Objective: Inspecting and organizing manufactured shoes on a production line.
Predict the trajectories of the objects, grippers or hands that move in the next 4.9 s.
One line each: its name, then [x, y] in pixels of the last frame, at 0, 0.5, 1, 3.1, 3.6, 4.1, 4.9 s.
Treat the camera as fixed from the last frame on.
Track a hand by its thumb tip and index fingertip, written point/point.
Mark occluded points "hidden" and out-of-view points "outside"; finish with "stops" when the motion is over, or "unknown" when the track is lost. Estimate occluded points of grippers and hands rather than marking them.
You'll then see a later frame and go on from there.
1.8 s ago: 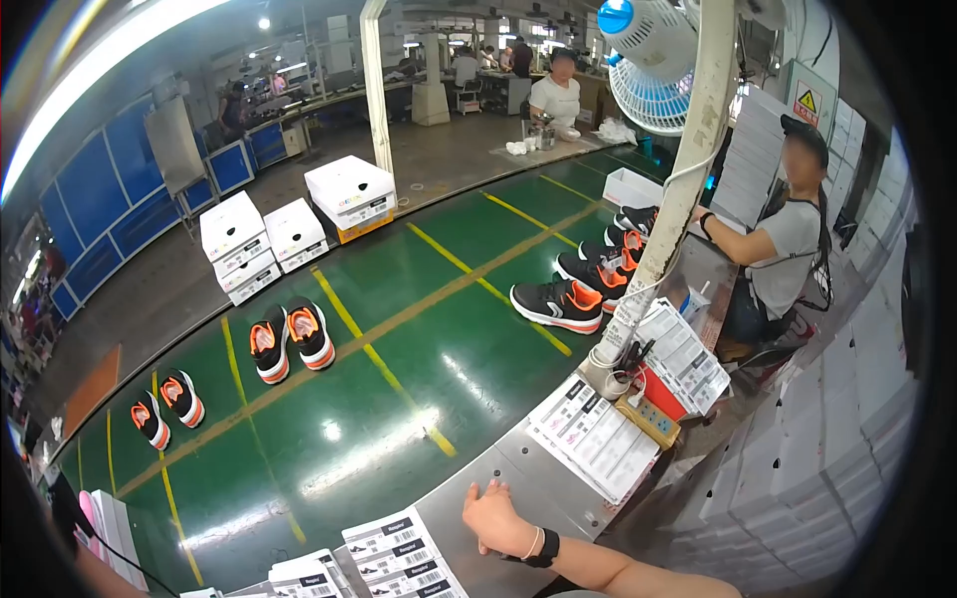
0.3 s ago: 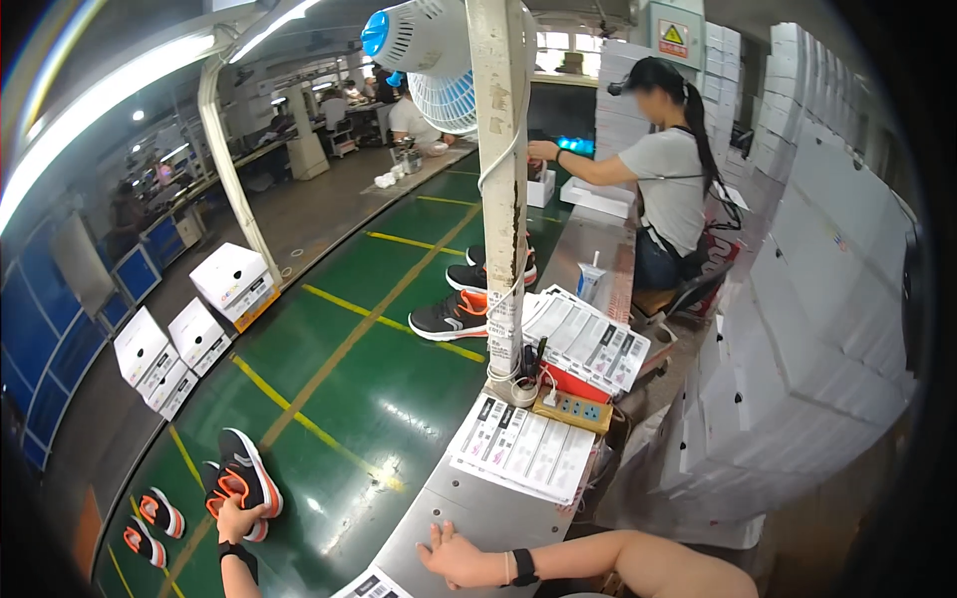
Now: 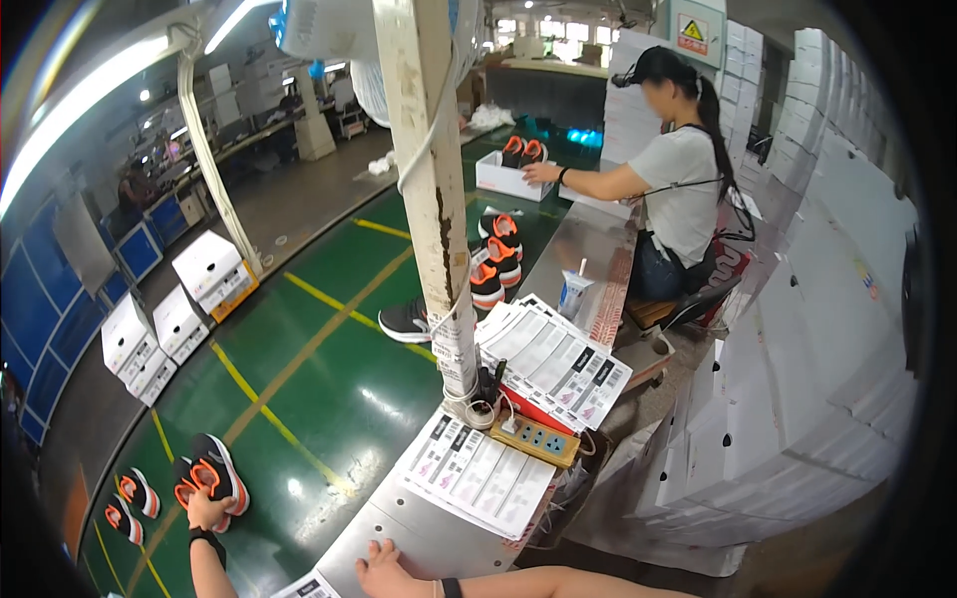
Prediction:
black and orange sneaker: [194, 490] [202, 506] outside [340, 590] stops
black and orange sneaker: [218, 472] [224, 484] outside [375, 588] [376, 587] [375, 587] [379, 580]
left hand: [230, 504]/[211, 497] [236, 500]/[218, 497] outside unknown
right hand: [376, 575]/[360, 557] [393, 586]/[370, 554] outside/[393, 567] outside/[408, 571] outside/[411, 575] outside/[415, 577] outside/[426, 579]

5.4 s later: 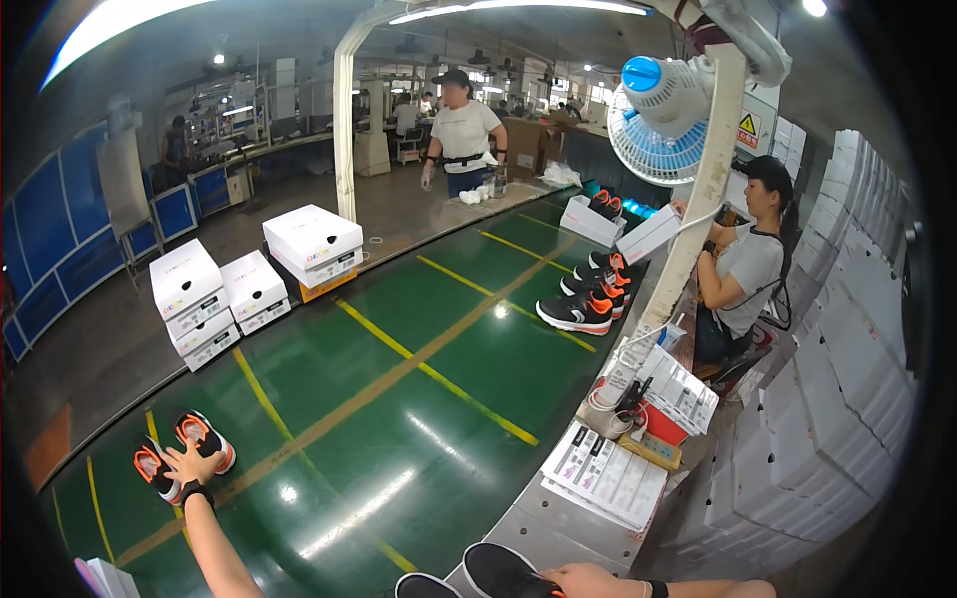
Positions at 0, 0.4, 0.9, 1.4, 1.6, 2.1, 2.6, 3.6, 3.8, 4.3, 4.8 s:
black and orange sneaker: [425, 588] [425, 588] [425, 588] [425, 588] [425, 588] outside outside outside outside outside outside
black and orange sneaker: [507, 574] [505, 579] [501, 589] [510, 589] [508, 591] [523, 594] [519, 584] [519, 584] [519, 584] [524, 591] [523, 592]
pair of black and orange sneakers: [184, 456] [192, 452] [185, 532] outside stops
left hand: [219, 463]/[186, 437] [210, 461]/[188, 446] [187, 541]/[172, 524] outside outside outside outside outside outside outside outside
right hand: outside/[539, 584] outside/[536, 583] outside/[534, 588] outside/[543, 583] outside/[543, 582] outside/[534, 569] outside outside outside outside/[529, 590] outside/[528, 591]

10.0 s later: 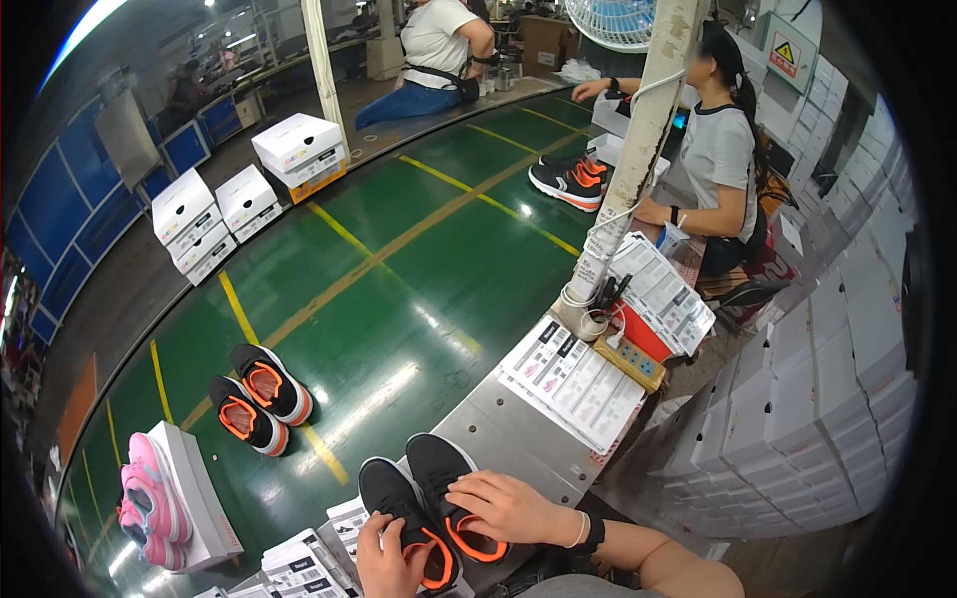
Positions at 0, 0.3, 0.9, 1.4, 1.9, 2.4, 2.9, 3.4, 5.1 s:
pair of black and orange sneakers: [259, 399] [259, 399] [259, 399] [263, 387] [249, 449] [214, 457] [238, 433] stops
left hand: [430, 546]/[400, 524] [431, 546]/[402, 524] [435, 549]/[403, 525] [316, 412]/[280, 389] [283, 491]/[255, 478] [240, 503]/[214, 490] [385, 573]/[363, 537] [425, 551]/[395, 517] [427, 549]/[394, 518]

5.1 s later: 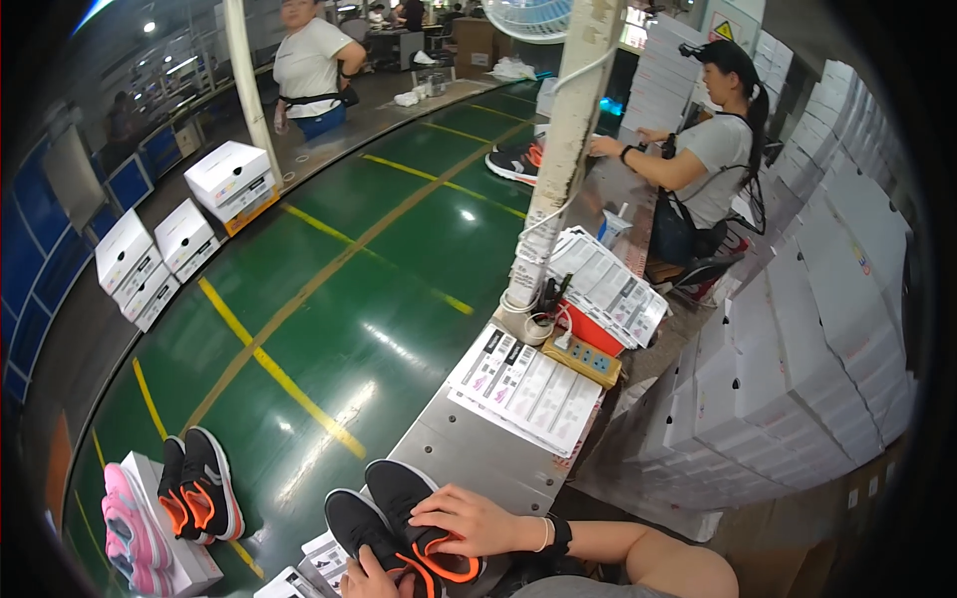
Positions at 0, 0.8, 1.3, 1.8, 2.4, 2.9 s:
left hand: [405, 574]/[366, 548] [397, 576]/[359, 551] [394, 575]/[361, 548] [396, 573]/[362, 546] [394, 573]/[371, 557] [337, 510]/[330, 507]
right hand: [434, 547]/[414, 522] [436, 547]/[414, 520] [433, 549]/[414, 522] [437, 548]/[415, 522] [433, 550]/[414, 529] [373, 484]/[380, 478]

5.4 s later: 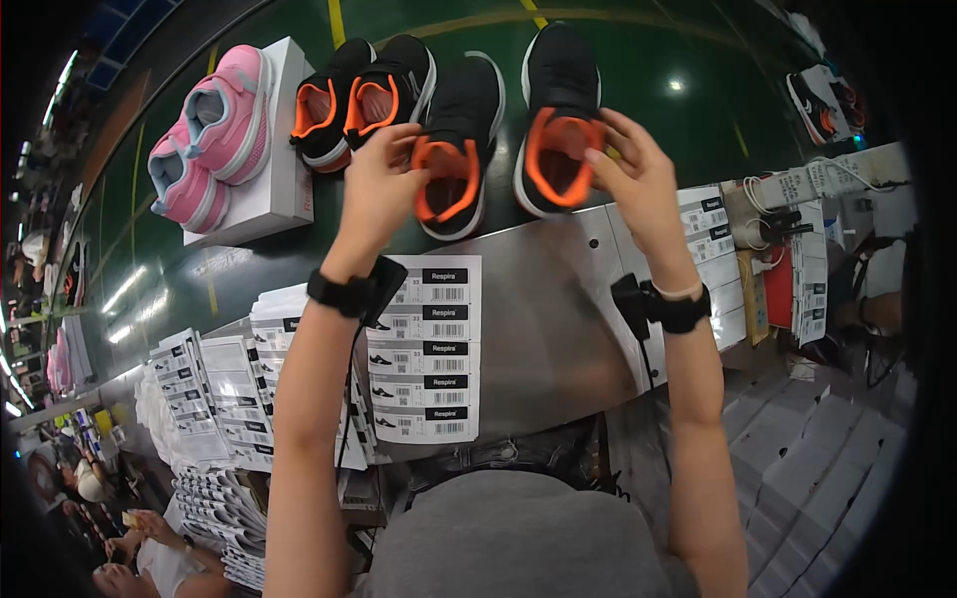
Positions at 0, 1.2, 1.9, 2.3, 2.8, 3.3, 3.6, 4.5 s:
black and orange sneaker: [456, 147] [512, 132] stops
black and orange sneaker: [559, 120] [592, 114] stops
pair of black and orange sneakers: [363, 102] [363, 102] [363, 102] [363, 102] [363, 102] [363, 102] [363, 102] [493, 71]
barcode label sticker: [425, 275] [425, 275] [469, 306] [534, 343] [660, 176] [642, 81] [692, 86] [692, 86]
white shoebox with pink sneakers: [232, 142] [232, 142] [232, 142] [232, 142] [232, 142] [306, 96] [277, 101] [275, 95]
left hand: [424, 174]/[426, 139] [411, 273]/[391, 276] [460, 327]/[444, 329] [458, 354]/[439, 356] [387, 197]/[387, 153] [342, 183]/[338, 143] [310, 165]/[306, 133] [466, 136]/[444, 105]
right hand: [602, 163]/[599, 131] [489, 363]/[479, 314] [472, 391]/[466, 343] [519, 379]/[508, 323] [654, 193]/[655, 188] [629, 90]/[665, 86] [598, 223]/[624, 173] [560, 344]/[554, 289]

